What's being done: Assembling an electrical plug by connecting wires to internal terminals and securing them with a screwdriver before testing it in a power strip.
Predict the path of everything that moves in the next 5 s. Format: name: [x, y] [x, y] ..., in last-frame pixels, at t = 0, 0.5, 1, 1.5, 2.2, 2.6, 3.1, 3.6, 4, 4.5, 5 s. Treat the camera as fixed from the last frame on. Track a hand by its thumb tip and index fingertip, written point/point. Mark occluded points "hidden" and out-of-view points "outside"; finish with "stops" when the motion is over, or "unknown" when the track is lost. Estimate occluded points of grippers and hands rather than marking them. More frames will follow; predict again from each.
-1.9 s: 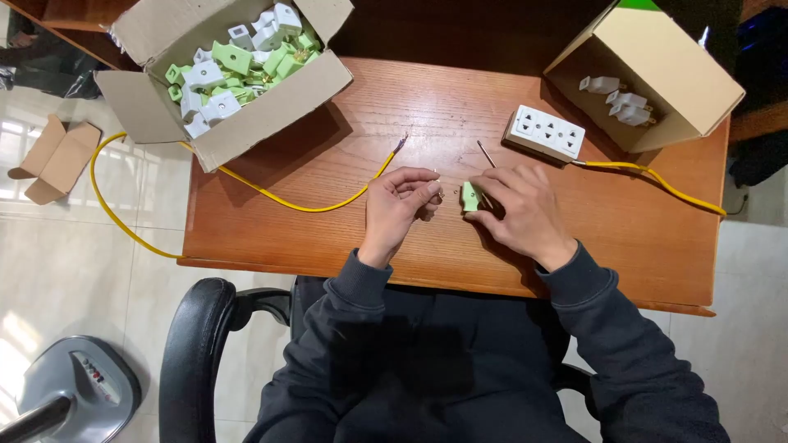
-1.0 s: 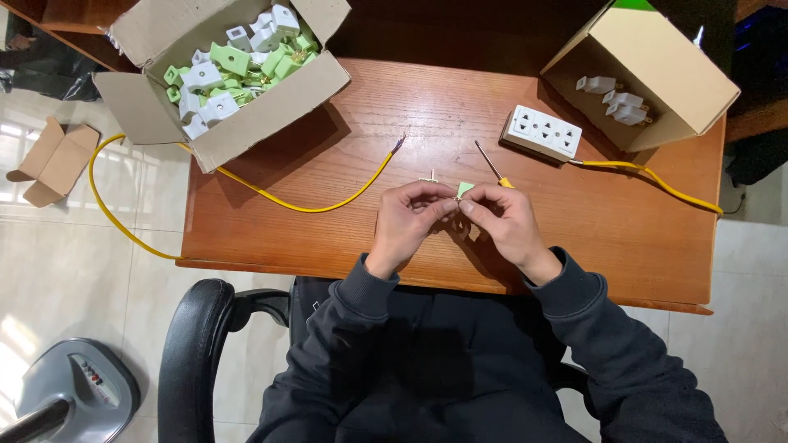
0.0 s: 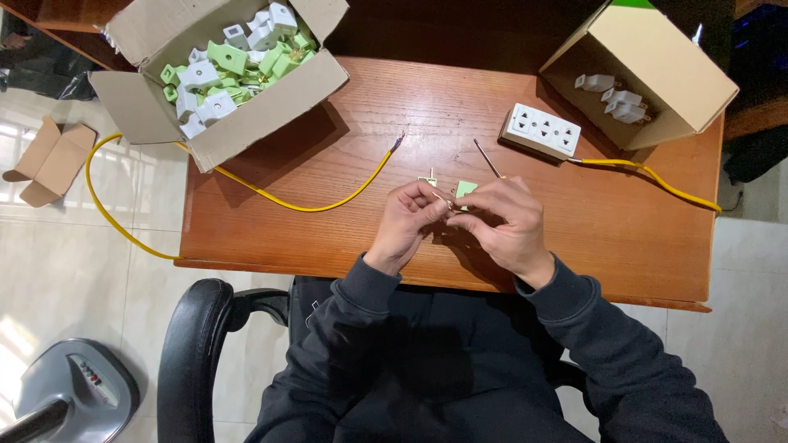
yellow and red screwdriver: [494, 169] [494, 169] [494, 169] [494, 169] [512, 212] [500, 218] [504, 215] [484, 227] [487, 227] [496, 206] [498, 202]
brass plug pin: [449, 204] [429, 197] [432, 197] [412, 197] [433, 204] [437, 208] [443, 210] [444, 214] [447, 215] [449, 213] [446, 204]
brass plug pin: [431, 174] [439, 173] [446, 173] [448, 180] stops
left hand: [447, 203]/[446, 199] [423, 193]/[423, 186] [426, 194]/[427, 188] [409, 197]/[412, 189] [428, 206]/[428, 203] [432, 206]/[432, 206] [440, 211]/[439, 209] [441, 211]/[439, 212] [445, 215]/[444, 216] [447, 218]/[447, 212] [446, 219]/[445, 209]
right hand: [445, 216]/[456, 201] [449, 177]/[434, 171] [460, 156]/[462, 163] [509, 197]/[520, 180] [538, 219]/[536, 203] [528, 223]/[523, 209] [527, 211]/[528, 201] [501, 233]/[495, 234] [494, 237]/[495, 214] [517, 207]/[506, 182] [521, 194]/[513, 181]

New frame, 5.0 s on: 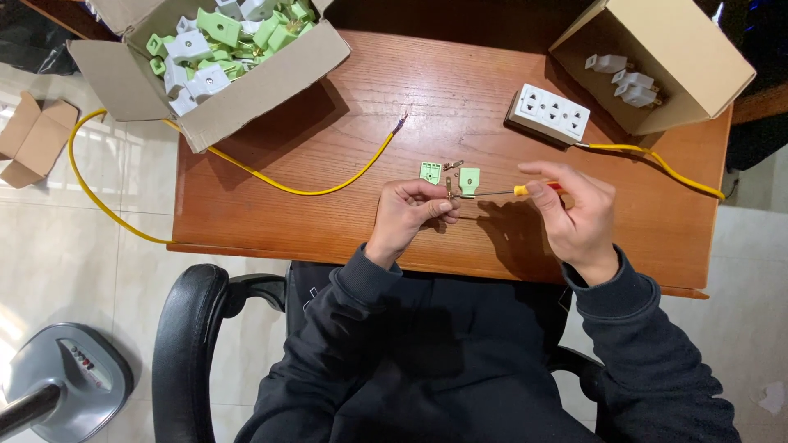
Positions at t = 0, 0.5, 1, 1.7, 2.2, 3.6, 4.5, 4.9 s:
yellow and red screwdriver: [521, 190] [522, 189] [524, 188] [516, 156] [463, 157] [515, 204] stops
brass plug pin: [449, 190] [450, 188] [450, 187] [423, 184] [413, 177] [406, 176] stops
brass plug pin: [452, 165] [452, 165] [452, 165] [452, 165] [445, 163] [448, 188] [451, 197] [450, 198]
left hand: [449, 206]/[448, 195] [449, 202]/[448, 192] [447, 198]/[449, 187] [419, 194]/[420, 187] [412, 186]/[413, 177] [459, 200]/[452, 184] [457, 205]/[455, 193] [456, 205]/[454, 193]
right hand: [529, 180]/[521, 167] [529, 184]/[516, 167] [530, 182]/[519, 163] [484, 165]/[491, 140] [447, 170]/[445, 155] [507, 204]/[503, 201] [510, 191]/[506, 177] [514, 193]/[508, 178]

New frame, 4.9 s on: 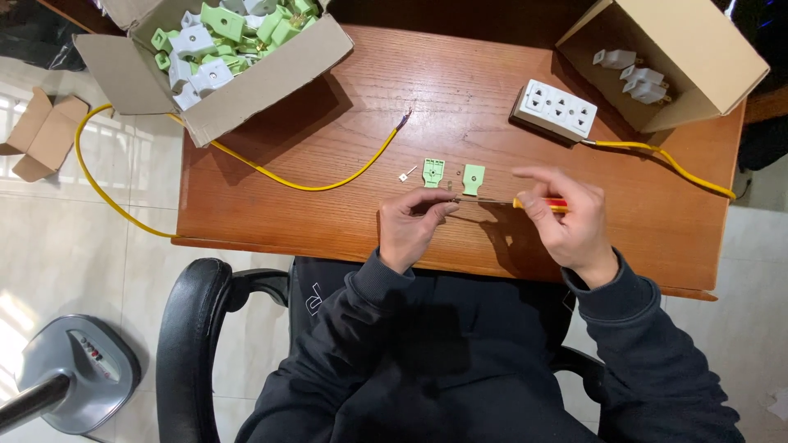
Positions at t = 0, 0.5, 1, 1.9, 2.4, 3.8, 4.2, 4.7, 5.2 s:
yellow and red screwdriver: [518, 203] [523, 205] [522, 204] [551, 183] [549, 182] [523, 204] [528, 212] [529, 207] [528, 203]
brass plug pin: [406, 174] [406, 174] [406, 174] [406, 174] [406, 174] [451, 192] [457, 194] [455, 194] [449, 197]
brass plug pin: [453, 194] [454, 194] [454, 195] [448, 159] [445, 140] stops
left hand: [460, 202]/[458, 190] [460, 203]/[457, 190] [460, 203]/[457, 192] [442, 148]/[449, 148] [415, 158]/[410, 145] [447, 197]/[449, 189] [456, 203]/[454, 196] stops
right hand: [518, 190]/[512, 175] [500, 204]/[504, 182] [499, 203]/[511, 174] [552, 173]/[548, 162] [551, 172]/[546, 162] [522, 204]/[520, 193] [523, 206]/[522, 195] [554, 201]/[532, 194] [536, 208]/[530, 176]

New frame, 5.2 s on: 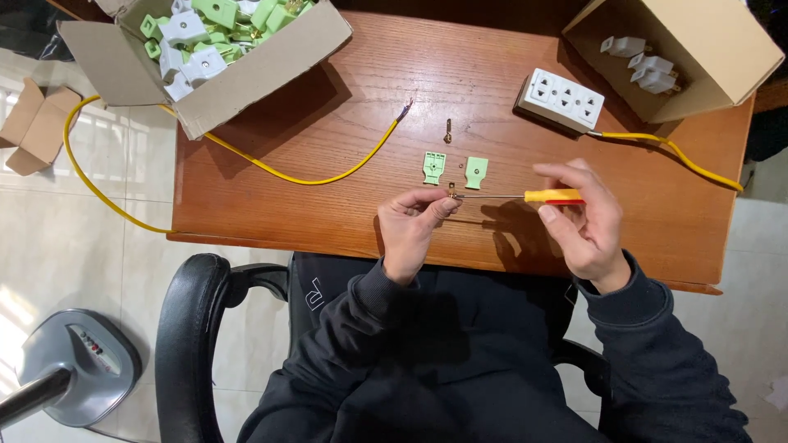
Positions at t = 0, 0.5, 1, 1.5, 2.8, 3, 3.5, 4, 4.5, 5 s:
yellow and red screwdriver: [533, 197] [533, 197] [534, 158] [516, 151] stops
brass plug pin: [452, 191] [455, 192] [442, 183] [482, 215] [486, 190] [486, 189] [480, 190] [466, 180] [452, 168] hidden
left hand: [458, 198]/[450, 188] [459, 200]/[451, 190] [444, 193]/[442, 185] [478, 222]/[479, 217] [409, 119]/[409, 116] [414, 127]/[414, 125] [419, 154]/[418, 146] [431, 174]/[432, 167] [437, 176]/[436, 171] [439, 176]/[440, 173]
right hand: [542, 202]/[536, 169] [547, 194]/[536, 170] [533, 167]/[534, 150] [481, 196]/[472, 189] [493, 187]/[492, 186] [495, 185]/[495, 183] [493, 184]/[492, 185] [474, 173]/[474, 171] [455, 168]/[449, 159] [445, 173]/[440, 173]

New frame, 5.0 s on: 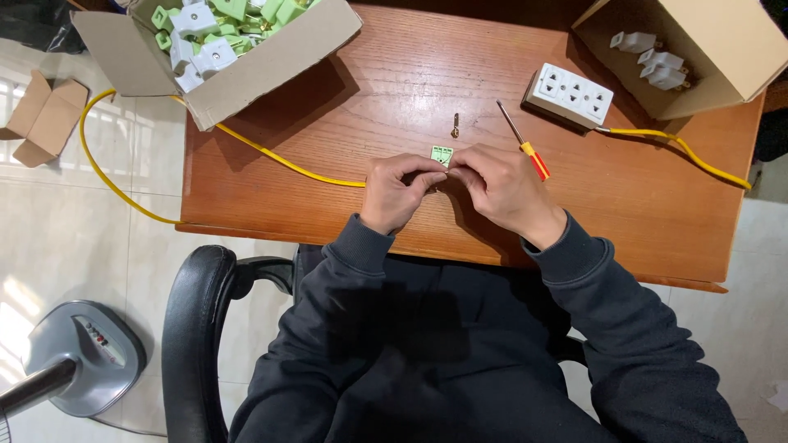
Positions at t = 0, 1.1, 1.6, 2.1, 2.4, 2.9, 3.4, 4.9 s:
right hand: [453, 167]/[448, 167] [482, 158]/[479, 129] [472, 167]/[475, 128] [465, 170]/[470, 147] [465, 169]/[471, 147] [465, 166]/[472, 148] [466, 167]/[469, 153] [464, 167]/[464, 164]

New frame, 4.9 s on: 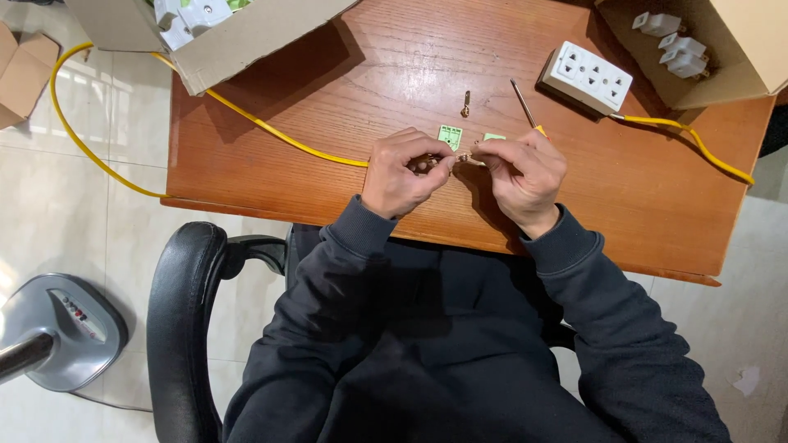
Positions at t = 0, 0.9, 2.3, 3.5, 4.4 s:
yellow and red screwdriver: [538, 128] [538, 128] [538, 128] [561, 134] [493, 153]
right hand: [475, 150]/[476, 147] [474, 149]/[477, 146] [476, 146]/[489, 168] [587, 142]/[580, 133] [486, 180]/[554, 170]

